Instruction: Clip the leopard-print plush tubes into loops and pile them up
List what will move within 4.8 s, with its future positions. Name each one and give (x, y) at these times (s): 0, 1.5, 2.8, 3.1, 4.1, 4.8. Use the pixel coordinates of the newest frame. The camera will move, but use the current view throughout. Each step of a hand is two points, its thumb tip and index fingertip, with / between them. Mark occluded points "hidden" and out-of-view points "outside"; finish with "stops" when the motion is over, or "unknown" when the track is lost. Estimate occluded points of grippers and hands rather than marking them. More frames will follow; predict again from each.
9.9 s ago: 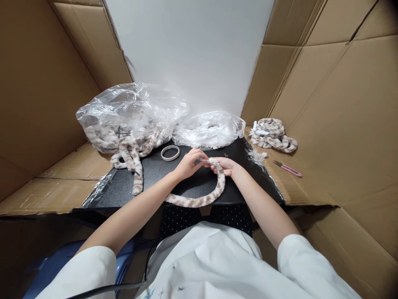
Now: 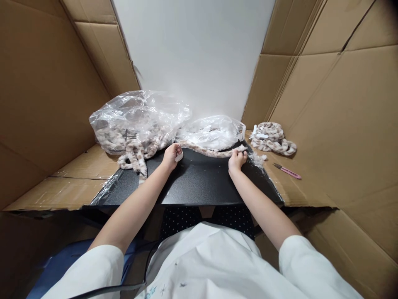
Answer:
leopard-print plush tube: (210, 153) (214, 165) (205, 160) (223, 158) stops
pink thread snips: (287, 171) (287, 171) (293, 165) (220, 169) (213, 172) (214, 173)
left hand: (180, 143)/(176, 149) (199, 159)/(198, 160) (188, 147)/(186, 146) (212, 167)/(209, 165) (212, 173)/(209, 169) (212, 173)/(203, 171)
right hand: (230, 147)/(228, 152) (219, 149)/(219, 152) (293, 158)/(291, 163) (229, 167)/(221, 172) (215, 174)/(213, 178) (216, 174)/(215, 181)

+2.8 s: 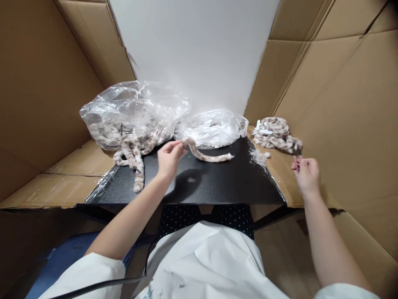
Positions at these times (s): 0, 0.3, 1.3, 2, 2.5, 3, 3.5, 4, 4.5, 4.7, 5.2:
leopard-print plush tube: (204, 157) (223, 155) (225, 155) (226, 154) (227, 155) (226, 154) (226, 154) (226, 154) (226, 152) (214, 134) (214, 123)
pink thread snips: (298, 164) (219, 168) (212, 171) (213, 172) (213, 171) (213, 172) (213, 173) (251, 161) (291, 167) (289, 167) (296, 170)
left hand: (185, 144)/(184, 142) (211, 165)/(208, 162) (211, 171)/(208, 166) (211, 171)/(201, 169) (210, 173)/(197, 173) (209, 173)/(197, 173) (209, 172)/(196, 174) (210, 171)/(204, 167) (214, 138)/(209, 136) (201, 105)/(197, 96) (199, 102)/(203, 93)
right hand: (298, 157)/(295, 162) (230, 165)/(221, 170) (214, 172)/(212, 176) (215, 172)/(214, 179) (214, 172)/(213, 179) (214, 172)/(214, 179) (215, 172)/(214, 179) (252, 161)/(247, 161) (287, 166)/(289, 168) (287, 161)/(290, 157) (210, 135)/(184, 150)

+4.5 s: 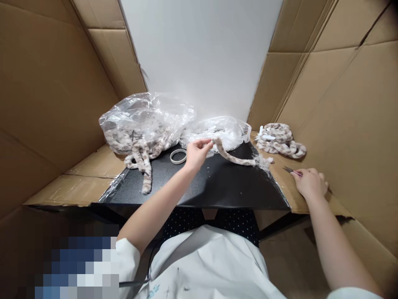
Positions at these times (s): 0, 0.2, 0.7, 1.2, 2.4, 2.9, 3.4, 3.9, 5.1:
leopard-print plush tube: (229, 157) (218, 140) (218, 130) (195, 140) (206, 172) (206, 173) (207, 176) stops
left hand: (217, 143)/(213, 142) (205, 114)/(202, 106) (203, 111)/(207, 103) (163, 142)/(164, 144) (203, 157)/(195, 148) (203, 159)/(200, 151) (205, 162)/(203, 155) (203, 156)/(203, 152) (204, 157)/(205, 152)
right hand: (292, 172)/(294, 174) (291, 166)/(295, 163) (213, 141)/(190, 155) (233, 115)/(229, 126) (210, 149)/(210, 152) (207, 156)/(208, 157) (206, 154)/(209, 154) (204, 158)/(207, 156) (206, 159)/(213, 153)

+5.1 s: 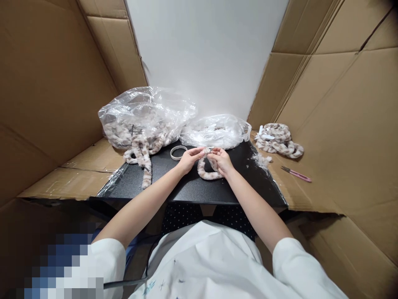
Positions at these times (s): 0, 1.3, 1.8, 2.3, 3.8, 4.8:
thin white tape roll: (178, 152) (178, 152) (178, 152) (178, 152) (197, 155) (194, 154)
left hand: (205, 154)/(205, 149) (205, 155)/(206, 151) (200, 151)/(198, 153) (204, 154)/(202, 156) (201, 158)/(198, 160) (197, 154)/(195, 160)
right hand: (207, 156)/(214, 150) (208, 151)/(208, 151) (207, 156)/(209, 157) stops

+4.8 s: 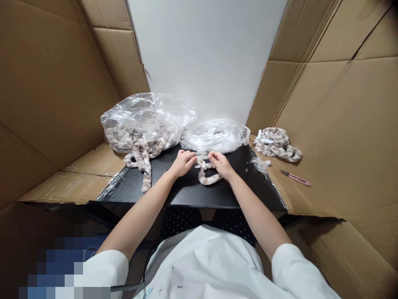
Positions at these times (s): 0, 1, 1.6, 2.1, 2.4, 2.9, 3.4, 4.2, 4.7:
thin white tape roll: (194, 158) (191, 155) (190, 154) (193, 150) (194, 151) (194, 155) (183, 153) stops
left hand: (197, 158)/(195, 164) (197, 157)/(192, 162) (195, 153)/(192, 158) (200, 148)/(197, 152) (199, 149)/(197, 154) (199, 151)/(196, 157) (185, 155)/(183, 159) (213, 161)/(207, 165) (210, 159)/(209, 162)
right hand: (205, 156)/(208, 160) (199, 155)/(201, 158) (208, 156)/(211, 159) (200, 157)/(210, 156) (203, 154)/(208, 157) (201, 152)/(200, 155) (214, 158)/(212, 141) (215, 164)/(213, 147) (225, 148)/(221, 150)

